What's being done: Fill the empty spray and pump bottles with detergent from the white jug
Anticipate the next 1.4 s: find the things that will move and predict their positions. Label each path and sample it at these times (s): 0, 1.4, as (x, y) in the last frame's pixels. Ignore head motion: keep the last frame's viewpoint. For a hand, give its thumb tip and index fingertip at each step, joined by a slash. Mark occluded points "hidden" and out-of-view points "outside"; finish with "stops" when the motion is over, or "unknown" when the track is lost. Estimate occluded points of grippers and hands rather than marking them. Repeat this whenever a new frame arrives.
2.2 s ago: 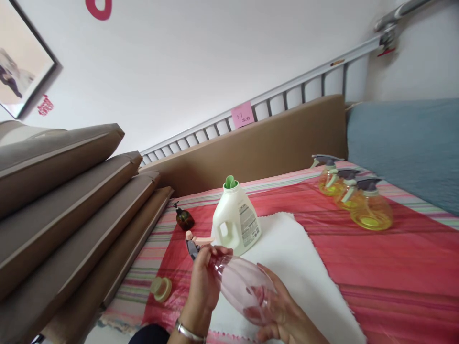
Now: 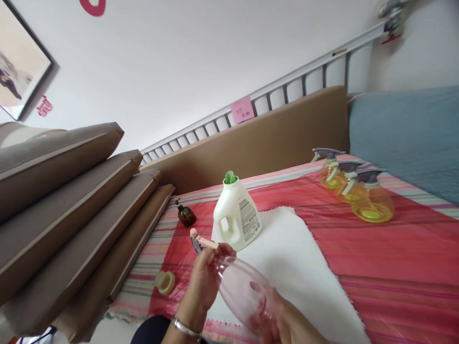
right hand: (262, 280)/(251, 284) (264, 280)/(257, 272)

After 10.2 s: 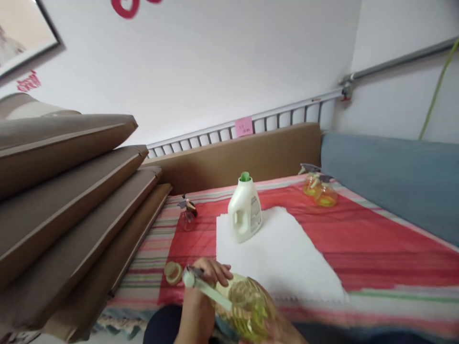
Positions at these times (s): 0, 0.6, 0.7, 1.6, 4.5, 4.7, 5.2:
yellow ribbed spray bottle: (245, 306) (242, 313) (248, 319) (250, 303) (351, 256) (340, 224) (346, 196)
grey and pale green spray head: (195, 277) (190, 277) (200, 280) (191, 270) (225, 243) (233, 248) (245, 240)
white detergent jug: (245, 209) (245, 209) (245, 209) (245, 209) (246, 243) (253, 247) (261, 243)
left hand: (212, 272)/(215, 288) (210, 270)/(212, 287) (214, 271)/(216, 288) (206, 256)/(209, 271) (229, 248)/(231, 227) (229, 253)/(232, 229) unknown

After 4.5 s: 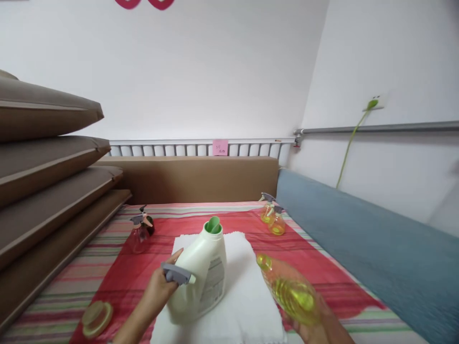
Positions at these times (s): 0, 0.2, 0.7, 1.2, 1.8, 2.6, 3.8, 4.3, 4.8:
yellow ribbed spray bottle: (293, 294) (287, 260) (293, 232) (299, 233) (296, 225) (280, 213) (254, 218) (257, 216) hidden
grey and pale green spray head: (177, 274) (184, 281) (200, 272) (216, 261) (216, 261) (215, 262) (204, 267) (199, 270) (183, 267)
white detergent jug: (200, 274) (207, 278) (216, 274) (226, 270) (226, 268) (225, 269) (216, 272) (213, 273) (203, 271)
right hand: (306, 285)/(290, 284) (307, 256)/(293, 247) (310, 224)/(300, 223) (312, 222)/(304, 220) (304, 211)/(299, 210) (276, 207)/(278, 190) (250, 216)/(242, 192) (254, 214)/(246, 190) unknown

